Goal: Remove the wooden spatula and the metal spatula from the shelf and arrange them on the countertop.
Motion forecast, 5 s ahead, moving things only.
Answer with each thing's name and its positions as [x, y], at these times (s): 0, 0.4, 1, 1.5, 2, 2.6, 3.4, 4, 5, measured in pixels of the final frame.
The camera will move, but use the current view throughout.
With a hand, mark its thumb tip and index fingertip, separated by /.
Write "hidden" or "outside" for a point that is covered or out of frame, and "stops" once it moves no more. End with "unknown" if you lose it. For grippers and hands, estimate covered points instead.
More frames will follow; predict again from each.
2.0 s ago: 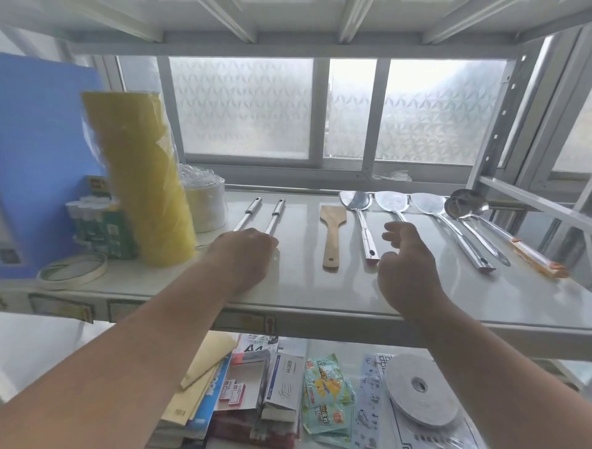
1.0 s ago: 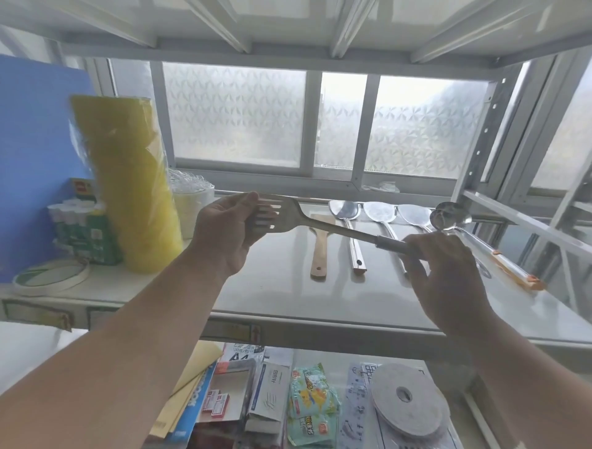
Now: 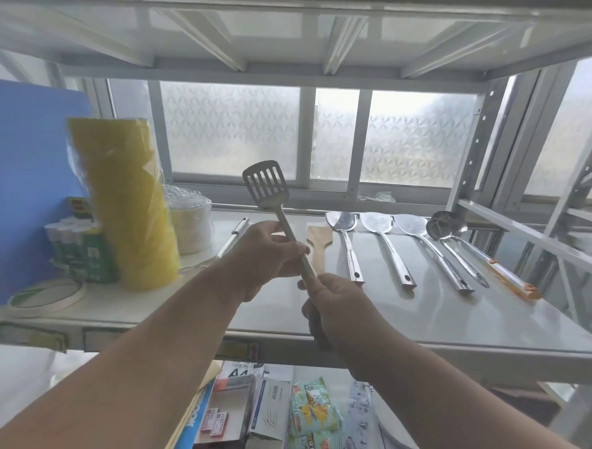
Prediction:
small slotted metal spatula: [293, 245] [272, 254] [273, 250] [286, 235] [286, 230] [290, 228] [290, 227] [290, 228] [286, 235]
long slotted metal spatula: [225, 248] [225, 248] [225, 248] [225, 248] [225, 248] [225, 248] [225, 248] [225, 248] [248, 216]
left hand: [302, 247]/[298, 241] [276, 270]/[268, 279] [274, 268]/[262, 278] [288, 250]/[285, 252] [285, 247]/[287, 241] [285, 247]/[289, 244] [287, 247]/[290, 250] [286, 245]/[290, 244] [244, 258]/[231, 250]
right hand: [310, 276]/[299, 291] [254, 302]/[254, 280] [273, 305]/[270, 319] [262, 292]/[264, 285] [264, 288]/[271, 282] [266, 287]/[276, 262] [266, 288]/[279, 263] [266, 289]/[277, 263] [273, 288]/[278, 274]

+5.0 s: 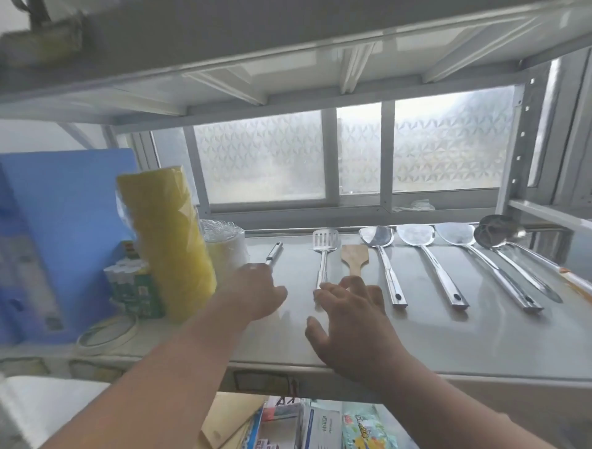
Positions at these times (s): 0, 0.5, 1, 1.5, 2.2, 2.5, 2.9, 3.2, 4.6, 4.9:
long slotted metal spatula: [269, 260] [251, 271] [329, 236] [405, 259] [307, 264] [284, 296] [278, 316] [282, 306] [283, 280] [285, 278]
left hand: [279, 286]/[266, 278] [242, 303]/[248, 295] [297, 265]/[313, 262] [328, 274]/[342, 254] [289, 238]/[271, 225] [288, 272]/[281, 282] [282, 284]/[280, 297] [279, 279]/[285, 283] [282, 283]/[286, 283] [283, 280]/[288, 279]
right hand: [308, 318]/[313, 301] [315, 321]/[315, 309] [351, 316]/[335, 270] [489, 256]/[476, 243] [346, 320]/[327, 292] [275, 346]/[272, 349] [253, 378]/[258, 354] [266, 365]/[270, 379] [274, 331]/[279, 340] [267, 329]/[278, 331]

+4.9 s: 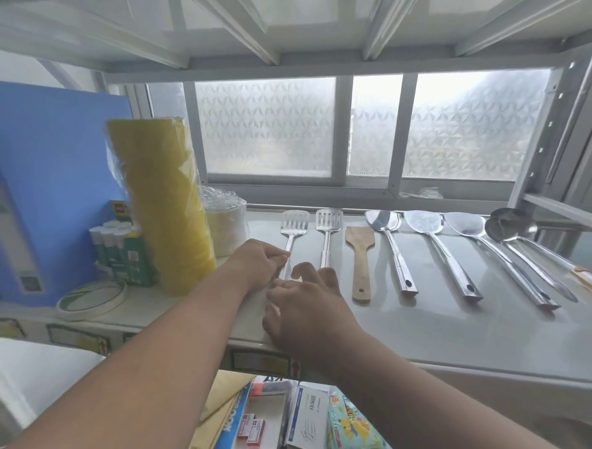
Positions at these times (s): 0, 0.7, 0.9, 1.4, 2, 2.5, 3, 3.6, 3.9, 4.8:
right hand: [269, 306]/[279, 309] [265, 309]/[274, 290] [266, 308]/[276, 289] [265, 309]/[275, 287] [264, 310]/[276, 288] [269, 307]/[274, 291] [269, 305]/[276, 295] stops

